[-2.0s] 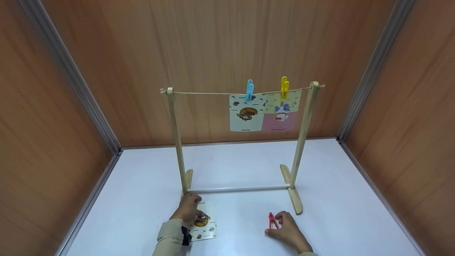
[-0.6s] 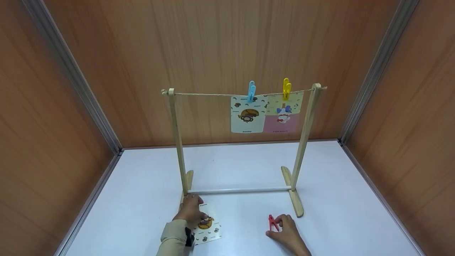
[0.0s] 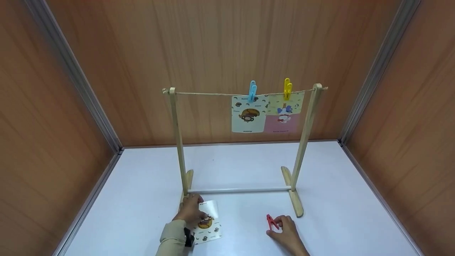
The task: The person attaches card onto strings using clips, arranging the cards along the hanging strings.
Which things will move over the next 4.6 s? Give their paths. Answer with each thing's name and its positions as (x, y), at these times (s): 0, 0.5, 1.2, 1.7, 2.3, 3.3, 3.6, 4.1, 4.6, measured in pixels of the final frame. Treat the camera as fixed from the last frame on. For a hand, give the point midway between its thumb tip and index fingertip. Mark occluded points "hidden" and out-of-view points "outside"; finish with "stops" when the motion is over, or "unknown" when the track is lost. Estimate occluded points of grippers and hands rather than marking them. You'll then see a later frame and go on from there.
pale monkey card with patterned bottom: (206, 222) (207, 222) (208, 222) (211, 223) (210, 217) (210, 212) (210, 204) (210, 193) (210, 180)
red clothespin: (272, 222) (270, 221) (272, 219) (273, 219) (274, 220) (275, 220) (273, 213) (267, 204) (259, 189)
left hand: (202, 210) (201, 209) (201, 206) (202, 207) (200, 203) (199, 196) (198, 190) (197, 180) (196, 168)
right hand: (267, 227) (268, 227) (269, 221) (273, 216) (274, 213) (275, 215) (273, 209) (266, 199) (259, 185)

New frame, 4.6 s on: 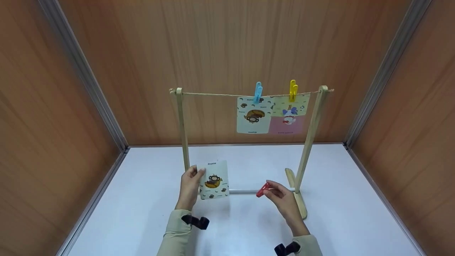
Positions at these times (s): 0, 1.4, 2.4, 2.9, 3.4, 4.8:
pale monkey card with patterned bottom: (214, 180) (214, 151) (215, 133) (215, 126) (215, 120) (215, 117)
red clothespin: (263, 190) (243, 151) (235, 120) (231, 104) (229, 96) (222, 91)
left hand: (201, 168) (199, 137) (199, 119) (199, 110) (199, 104) (199, 100)
right hand: (262, 186) (242, 146) (235, 115) (232, 100) (229, 91) (222, 84)

